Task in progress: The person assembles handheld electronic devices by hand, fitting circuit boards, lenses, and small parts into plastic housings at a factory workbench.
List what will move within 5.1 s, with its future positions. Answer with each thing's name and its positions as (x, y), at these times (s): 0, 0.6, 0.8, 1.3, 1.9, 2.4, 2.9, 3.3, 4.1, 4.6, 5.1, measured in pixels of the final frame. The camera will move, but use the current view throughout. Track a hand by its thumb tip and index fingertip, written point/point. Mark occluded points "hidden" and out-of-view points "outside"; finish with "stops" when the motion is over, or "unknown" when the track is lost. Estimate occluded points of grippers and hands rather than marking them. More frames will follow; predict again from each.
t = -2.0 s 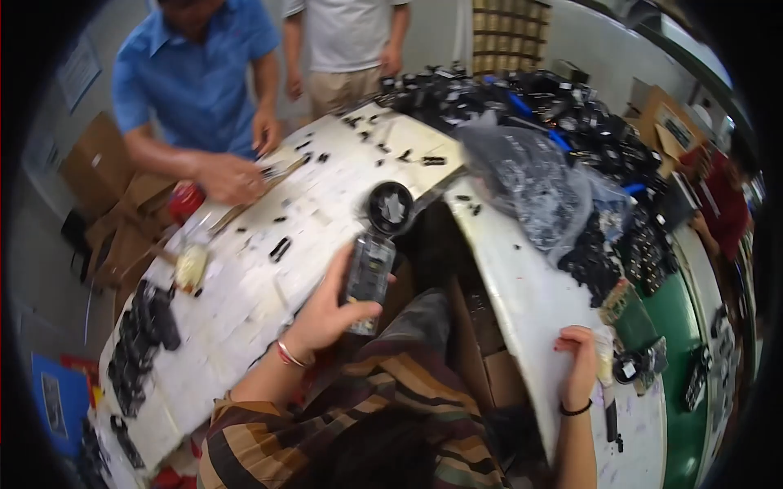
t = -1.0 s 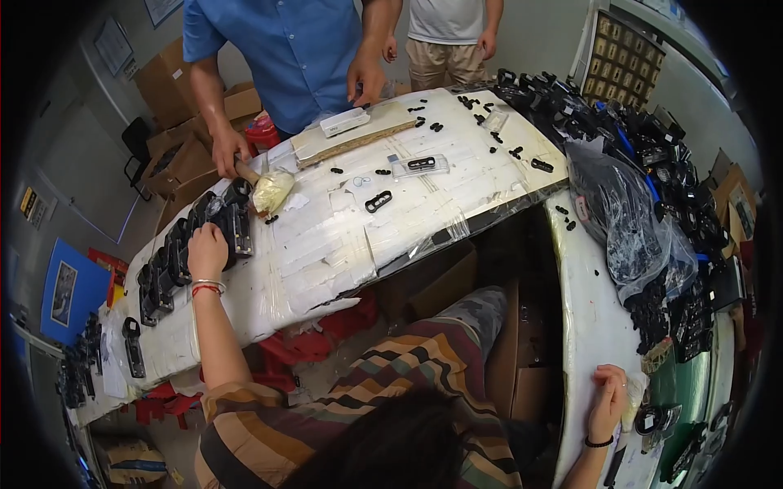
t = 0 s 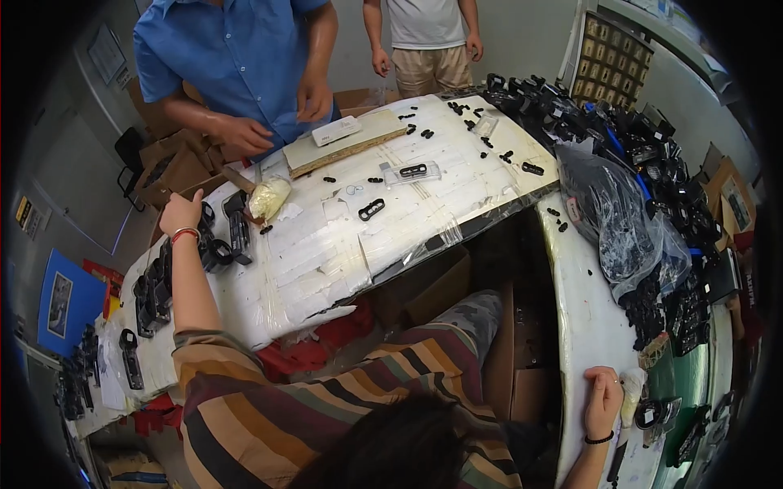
clear plastic faceplate with black button frame: (411, 172) (411, 172) (411, 172) (411, 172) (535, 193) (588, 360) stops
small black button strip: hidden hidden hidden hidden hidden (640, 344) (598, 356) (595, 355) stops
left hand: (200, 192)/(178, 201) (249, 242)/(242, 223) (239, 237)/(233, 219) (300, 205)/(298, 186) (535, 208)/(563, 175) (571, 360)/(593, 340) (572, 359)/(592, 341) (569, 360)/(589, 344) (607, 278)/(609, 273) (535, 130)/(535, 119) (530, 123)/(533, 99)
right hand: (602, 374)/(590, 377) (601, 374)/(589, 379) (599, 375)/(588, 380) (592, 375)/(585, 378) (616, 370)/(619, 368) (635, 353)/(638, 344) (595, 366)/(599, 362) (587, 376)/(593, 368) (582, 377)/(593, 370) (581, 374)/(594, 363) (574, 377)/(590, 368)

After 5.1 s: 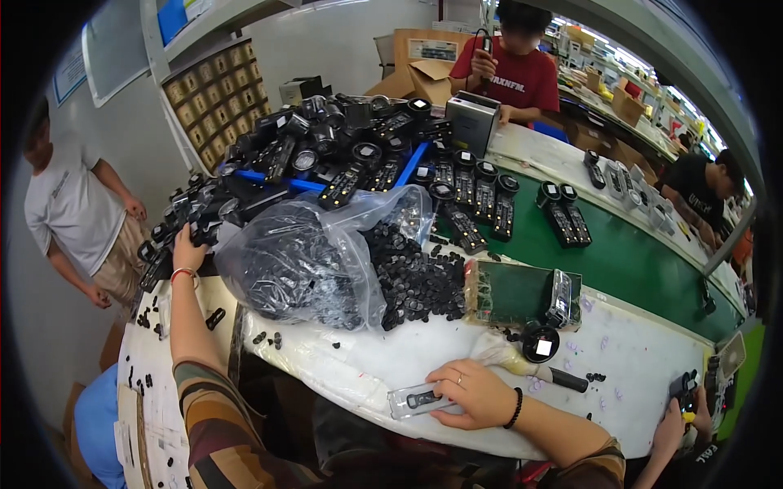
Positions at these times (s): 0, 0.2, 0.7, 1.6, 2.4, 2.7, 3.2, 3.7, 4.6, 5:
black device housing with round head and circuit board: (196, 232) (187, 236) (414, 318) (406, 392) (402, 385) (404, 387) (435, 341) (433, 341) (271, 460) hidden
left hand: (201, 246)/(184, 223) (192, 244)/(177, 223) (344, 312)/(337, 303) (376, 383)/(387, 374) (361, 373)/(378, 369) (360, 376)/(378, 370) (437, 393)/(416, 336) (444, 396)/(409, 334) outside/(241, 477) unknown
right hand: (437, 412)/(438, 393) (437, 406)/(435, 377) (507, 334)/(463, 318) (417, 418)/(406, 376) (407, 416)/(397, 373) (406, 416)/(400, 374) (457, 343)/(429, 339) (439, 365)/(423, 338) (452, 352)/(433, 362) (454, 345)/(440, 363)

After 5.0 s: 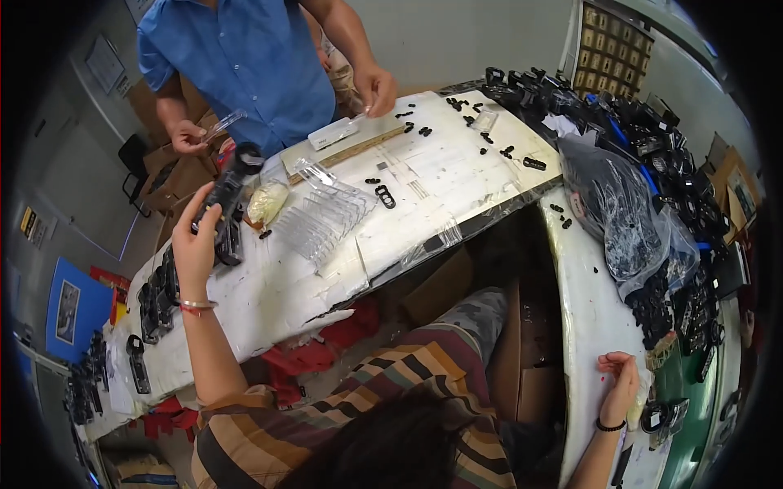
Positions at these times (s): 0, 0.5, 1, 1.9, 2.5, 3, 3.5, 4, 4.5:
black handheld device with round head: (229, 241) (229, 241) (229, 241) (219, 236) (214, 236) (214, 236) (214, 236) (214, 236) hidden
black device housing with round head and circuit board: (229, 188) (195, 217) (228, 275) (243, 268) (241, 258) (225, 222) (243, 229) (243, 229) hidden
left hand: (217, 209)/(212, 187) (171, 199)/(161, 197) (231, 239)/(222, 232) (224, 234)/(227, 229) (253, 287)/(246, 256) (233, 245)/(228, 222) (394, 258)/(397, 246) (463, 390)/(474, 389) (510, 399)/(517, 396)
right hand: (630, 356)/(608, 357) (624, 356)/(605, 358) (617, 355)/(600, 360) (614, 356)/(598, 362) (613, 355)/(599, 360) (608, 355)/(595, 361) (602, 361)/(595, 364) (596, 354)/(593, 356) (593, 352)/(592, 352)

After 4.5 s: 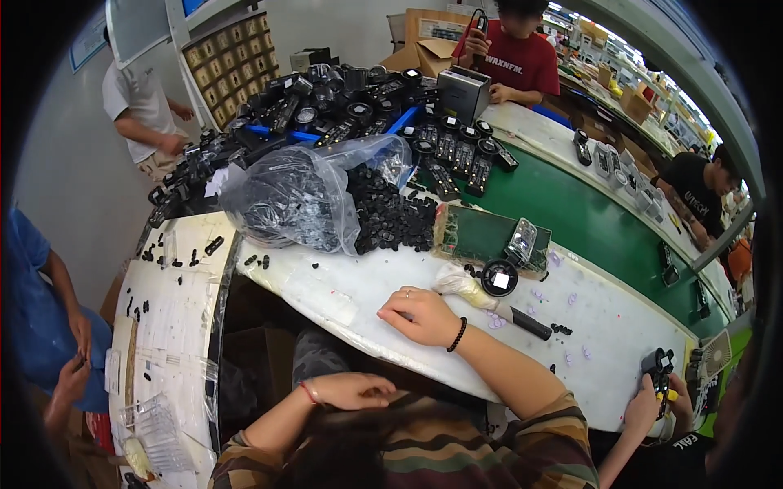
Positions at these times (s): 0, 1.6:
left hand: (385, 401)/(391, 390) (379, 297)/(376, 291)
right hand: (384, 316)/(386, 314) (388, 303)/(386, 287)

